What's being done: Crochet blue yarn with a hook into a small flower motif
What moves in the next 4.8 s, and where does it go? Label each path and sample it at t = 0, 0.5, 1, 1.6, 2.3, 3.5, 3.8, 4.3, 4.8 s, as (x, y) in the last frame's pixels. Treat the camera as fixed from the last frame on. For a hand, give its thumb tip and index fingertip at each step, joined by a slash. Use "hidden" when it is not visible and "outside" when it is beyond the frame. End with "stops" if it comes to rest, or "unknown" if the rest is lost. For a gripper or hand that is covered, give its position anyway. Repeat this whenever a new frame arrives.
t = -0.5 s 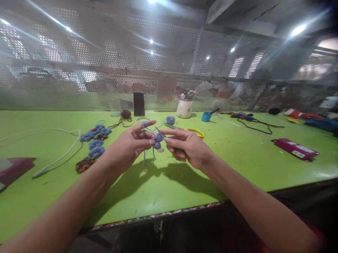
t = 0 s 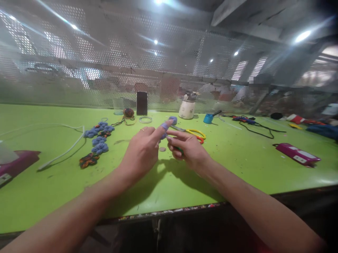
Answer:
blue crocheted flower piece: (163, 136) (164, 138) (161, 145) (161, 147) (160, 141) (159, 144) stops
crochet hook with dark green handle: (173, 144) (174, 136) (176, 141) (175, 145) (171, 142) (174, 142) stops
left hand: (161, 142)/(172, 123) (163, 138)/(162, 123) (162, 141)/(165, 127) (163, 143)/(165, 136) (162, 135)/(161, 123) (159, 143)/(160, 125) (160, 143)/(159, 122) (162, 138)/(161, 121) (169, 140)/(162, 121)
right hand: (166, 138)/(162, 132) (170, 138)/(163, 126) (174, 144)/(163, 140) (175, 146)/(161, 145) (165, 142)/(160, 135) (168, 145)/(159, 137) stops

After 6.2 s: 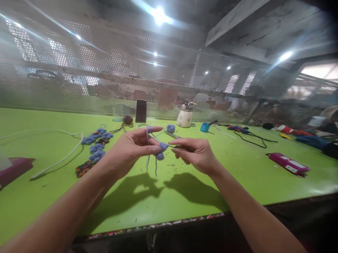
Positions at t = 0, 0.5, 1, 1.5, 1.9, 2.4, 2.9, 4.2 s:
crochet hook with dark green handle: (180, 148) (183, 148) (177, 151) (174, 156) (172, 155) (172, 156) (174, 150) (181, 149)
left hand: (163, 146)/(163, 128) (162, 147)/(163, 131) (162, 149)/(165, 137) (163, 150)/(171, 139) (163, 149)/(165, 130) (165, 147)/(166, 129) (162, 148)/(163, 132) (156, 148)/(158, 140)
right hand: (172, 152)/(168, 144) (175, 152)/(170, 148) (171, 154)/(168, 151) (167, 152)/(166, 152) (166, 149)/(163, 150) (165, 148)/(163, 147) (168, 150)/(165, 143) (176, 151)/(172, 141)

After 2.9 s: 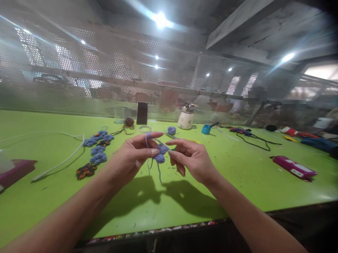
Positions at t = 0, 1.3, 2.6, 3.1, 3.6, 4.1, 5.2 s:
blue crocheted flower piece: (161, 154) (157, 154) (158, 168) (161, 160) (161, 160) (161, 166) (159, 160)
crochet hook with dark green handle: (174, 153) (181, 152) (178, 163) (176, 156) (175, 153) (174, 157) (172, 160)
left hand: (162, 151)/(163, 134) (156, 151)/(158, 143) (161, 169)/(161, 169) (162, 160)/(168, 134) (168, 150)/(164, 132) (168, 161)/(163, 129) (164, 155)/(158, 122)
right hand: (168, 153)/(166, 146) (176, 154)/(172, 143) (175, 167)/(171, 166) (173, 159)/(163, 149) (173, 157)/(162, 148) (169, 159)/(161, 152) (164, 156)/(161, 153)

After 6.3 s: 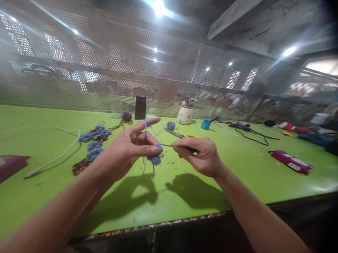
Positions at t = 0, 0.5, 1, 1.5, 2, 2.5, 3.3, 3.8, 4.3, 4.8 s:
blue crocheted flower piece: (156, 156) (152, 160) (153, 160) (158, 145) (151, 153) (153, 156) (156, 152) (149, 152) (152, 154) (159, 152)
crochet hook with dark green handle: (178, 148) (178, 150) (173, 153) (170, 153) (175, 149) (171, 151) (169, 153) (173, 148) stops
left hand: (164, 149)/(160, 120) (161, 152)/(161, 122) (165, 155)/(169, 132) (160, 146)/(169, 123) (158, 145)/(161, 121) (163, 151)/(169, 131) (164, 149)/(169, 127) (156, 145)/(162, 127) (161, 151)/(162, 130) (165, 146)/(157, 114)
right hand: (176, 150)/(171, 150) (176, 152)/(171, 154) (168, 153)/(167, 156) (165, 146)/(167, 151) (171, 151)/(169, 153) (166, 150)/(167, 154) (165, 146)/(167, 151) (169, 148)/(169, 152) (167, 149)/(168, 154) (170, 142)/(171, 148)

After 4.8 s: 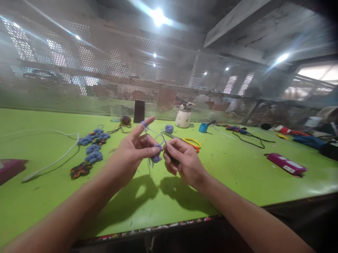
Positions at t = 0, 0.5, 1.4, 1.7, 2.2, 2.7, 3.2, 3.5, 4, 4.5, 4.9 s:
blue crocheted flower piece: (156, 155) (146, 156) (151, 156) (144, 155) (151, 164) (156, 156) (153, 158) (153, 161) (147, 157) (152, 166) (155, 165)
left hand: (162, 149)/(154, 118) (154, 152)/(161, 134) (155, 149)/(157, 119) (152, 151)/(160, 138) (160, 160)/(162, 126) (165, 153)/(161, 129) (158, 152)/(165, 133) (163, 151)/(164, 132) (154, 145)/(155, 133) (164, 156)/(156, 125) (165, 155)/(150, 117)
right hand: (167, 146)/(167, 151) (166, 156)/(164, 159) (168, 150)/(167, 154) (167, 155)/(166, 159) (163, 151)/(163, 154) (167, 148)/(160, 141) (164, 153)/(156, 147) (165, 150)/(159, 145) (170, 152)/(162, 148) (167, 149)/(161, 144) (165, 151)/(158, 143)

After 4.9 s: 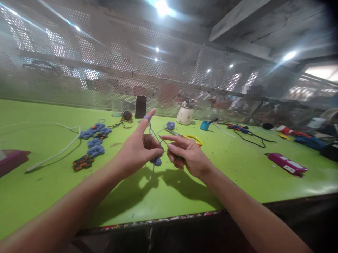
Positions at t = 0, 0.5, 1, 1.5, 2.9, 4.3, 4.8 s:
blue crocheted flower piece: (157, 160) (162, 150) (160, 151) (162, 152) (159, 153) (166, 151) (165, 150)
crochet hook with dark green handle: (171, 149) (175, 145) (174, 144) (174, 149) (173, 148) (176, 146) (177, 145)
left hand: (167, 150)/(153, 112) (167, 150)/(150, 114) (166, 151)/(151, 116) (168, 156)/(159, 122) (159, 153)/(165, 138) (165, 152)/(168, 139) (164, 153)/(166, 134)
right hand: (168, 147)/(160, 138) (172, 143)/(165, 135) (171, 143)/(164, 137) (165, 146)/(167, 148) (164, 147)/(168, 151) (167, 141)/(169, 146) (168, 141)/(173, 147)

